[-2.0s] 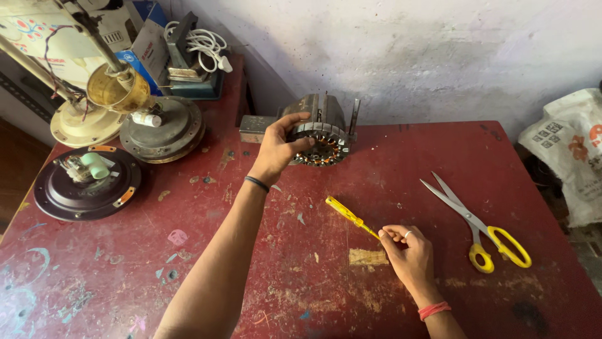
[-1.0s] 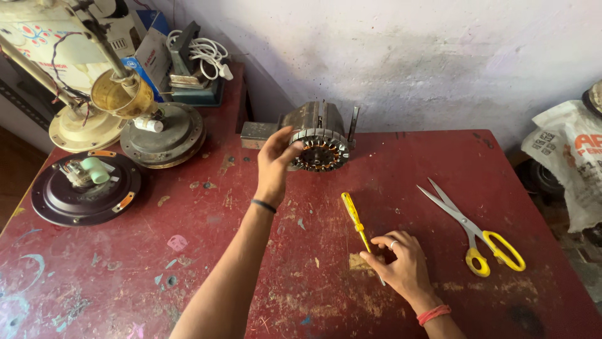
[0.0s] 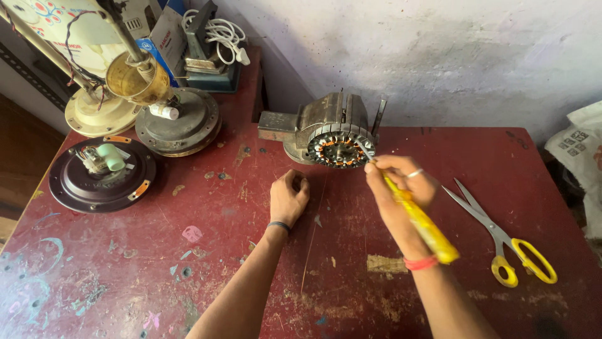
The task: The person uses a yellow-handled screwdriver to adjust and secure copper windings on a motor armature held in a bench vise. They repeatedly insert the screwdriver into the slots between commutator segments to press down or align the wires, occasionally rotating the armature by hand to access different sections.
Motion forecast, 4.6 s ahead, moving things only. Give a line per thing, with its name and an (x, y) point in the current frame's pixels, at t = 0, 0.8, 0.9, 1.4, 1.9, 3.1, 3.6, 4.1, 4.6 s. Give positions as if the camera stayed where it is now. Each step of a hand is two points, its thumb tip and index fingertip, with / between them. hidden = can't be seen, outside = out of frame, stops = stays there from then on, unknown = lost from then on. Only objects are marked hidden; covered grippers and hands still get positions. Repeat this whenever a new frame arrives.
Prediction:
yellow-handled screwdriver: (403, 200) (368, 195) (362, 198) (405, 270) (391, 264) stops
left hand: (305, 180)/(302, 178) (304, 180)/(302, 178) (304, 180)/(302, 179) (296, 166)/(311, 172) (323, 240)/(335, 231) (315, 317)/(336, 295) (330, 240)/(325, 264) (314, 139)/(327, 144) (328, 134)/(333, 146)
right hand: (369, 167)/(375, 162) (345, 158)/(347, 157) (344, 158)/(347, 156) (385, 237)/(387, 226) (406, 259)/(411, 242) (340, 157)/(341, 141) (339, 150)/(343, 146) (339, 146)/(344, 143) (339, 144)/(343, 142)

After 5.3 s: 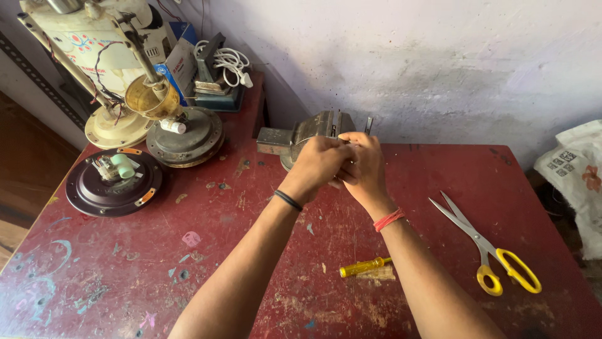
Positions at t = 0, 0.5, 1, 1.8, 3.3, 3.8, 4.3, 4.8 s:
yellow-handled screwdriver: (376, 264) (376, 264) (376, 264) (376, 264) (376, 264) (376, 264) (379, 244) (387, 177)
thin copper wire strand: hidden hidden hidden hidden hidden (326, 205) (320, 218) (320, 218)
left hand: (349, 141)/(355, 160) (320, 122)/(328, 144) (325, 124)/(328, 146) (324, 156)/(328, 166) (325, 231)/(330, 238) (268, 295)/(266, 282) (219, 171)/(214, 180) (221, 172)/(215, 181)
right hand: (335, 157)/(339, 157) (335, 148)/(342, 145) (336, 150)/(335, 130) (330, 158)/(329, 139) (331, 157)/(334, 146) (411, 256)/(401, 239) (408, 274)/(406, 265) (370, 198)/(377, 196)

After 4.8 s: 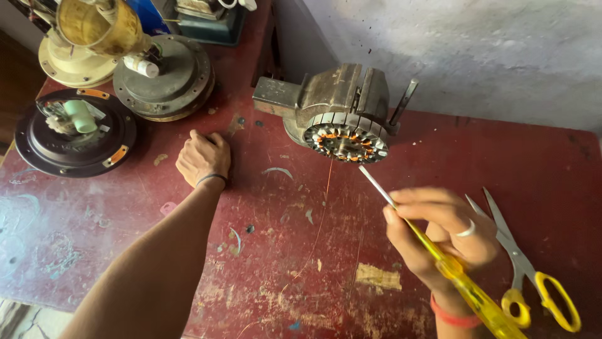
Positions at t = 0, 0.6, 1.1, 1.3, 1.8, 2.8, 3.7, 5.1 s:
yellow-handled screwdriver: (448, 266) (422, 189) (441, 202) (460, 200) (371, 170) (372, 172) (380, 169) (414, 77)
left hand: (210, 134)/(203, 144) (212, 133)/(205, 143) (206, 132)/(200, 138) (249, 123)/(246, 102) (344, 138)/(357, 106) (333, 143)/(354, 105) (338, 148)/(357, 107) (340, 147)/(351, 106)
right hand: (394, 214)/(404, 213) (370, 149)/(384, 153) (377, 152)/(382, 149) (403, 148)/(403, 137) (370, 163)/(373, 152) (368, 168)/(373, 158) (375, 174)/(373, 157) (403, 96)/(395, 101)

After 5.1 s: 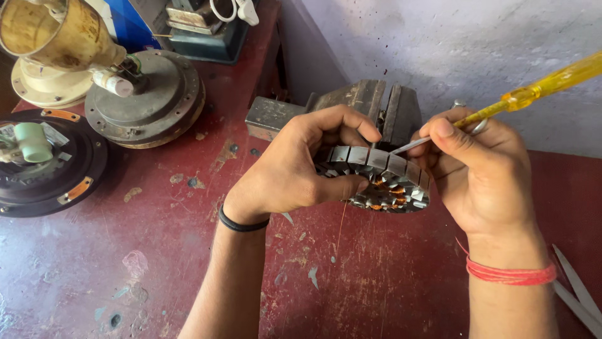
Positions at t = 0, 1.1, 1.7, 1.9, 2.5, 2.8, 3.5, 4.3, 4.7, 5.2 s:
yellow-handled screwdriver: (515, 100) (498, 95) (568, 164) (555, 287) (534, 275) (529, 275) (547, 259) (500, 297) (517, 296) (504, 293)
left hand: (363, 192)/(379, 137) (366, 194)/(381, 138) (364, 191)/(378, 137) (362, 193)/(378, 140) (361, 190)/(380, 138) (361, 189)/(381, 138) (362, 189)/(373, 148) (364, 191)/(377, 131) (363, 187)/(372, 134) (354, 184)/(368, 138)
right hand: (448, 124)/(436, 130) (432, 128)/(421, 135) (503, 166)/(494, 165) (460, 231)/(478, 228) (407, 194)/(417, 202) (409, 192)/(413, 201) (415, 190)/(417, 197) (396, 193)/(408, 197) (401, 197)/(411, 196) (392, 202)/(403, 202)

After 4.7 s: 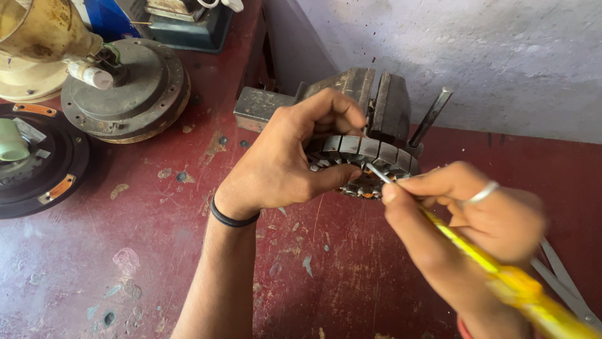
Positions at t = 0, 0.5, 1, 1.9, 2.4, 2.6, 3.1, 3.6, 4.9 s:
yellow-handled screwdriver: (503, 278) (491, 275) (567, 287) (405, 274) (442, 285) (452, 279) (459, 252) (453, 243) (453, 218)
thin copper wire strand: (315, 231) (315, 231) hidden hidden (266, 316) hidden hidden hidden hidden
left hand: (354, 177)/(362, 124) (345, 174)/(358, 128) (332, 221)/(318, 219) (343, 228)/(343, 233) (341, 244)/(352, 260) (353, 160)/(343, 205) (350, 151)/(339, 206) (355, 165)/(336, 212) (346, 201)/(335, 220)
right hand: (392, 186)/(401, 184) (383, 191)/(393, 191) (488, 175)/(484, 159) (362, 191)/(357, 168) (367, 190)/(376, 175) (374, 179)/(387, 161) (369, 173)/(385, 131) (371, 151)/(383, 133) (355, 182)/(358, 138)

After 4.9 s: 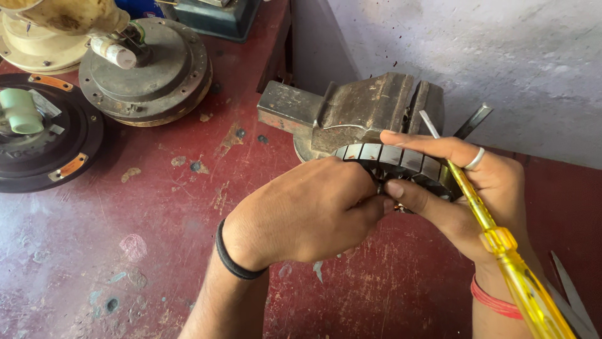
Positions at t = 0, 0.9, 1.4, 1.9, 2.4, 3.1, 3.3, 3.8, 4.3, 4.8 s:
yellow-handled screwdriver: (496, 235) (492, 247) (469, 252) (475, 259) (509, 290) (508, 276) (495, 267) (482, 251) (507, 241) (500, 240)
thin copper wire strand: hidden (298, 328) (300, 329) (311, 328) (328, 326) (314, 299) (314, 300) (313, 302) hidden hidden
left hand: (380, 207)/(365, 225) (369, 258)/(370, 263) (377, 268)/(372, 270) (388, 322)/(401, 324) (401, 292)/(391, 305) (391, 141)/(381, 201) (388, 141)/(377, 198) (391, 175)/(366, 212) (390, 192)/(374, 220) (393, 185)/(373, 219)
right hand: (389, 188)/(395, 142) (394, 186)/(411, 142) (391, 178)/(407, 140) (397, 183)/(423, 142) (402, 219)/(408, 195) (406, 198)/(430, 158) (403, 192)/(422, 152) (393, 187)/(410, 139) (402, 186)/(411, 145) (398, 194)/(404, 155)

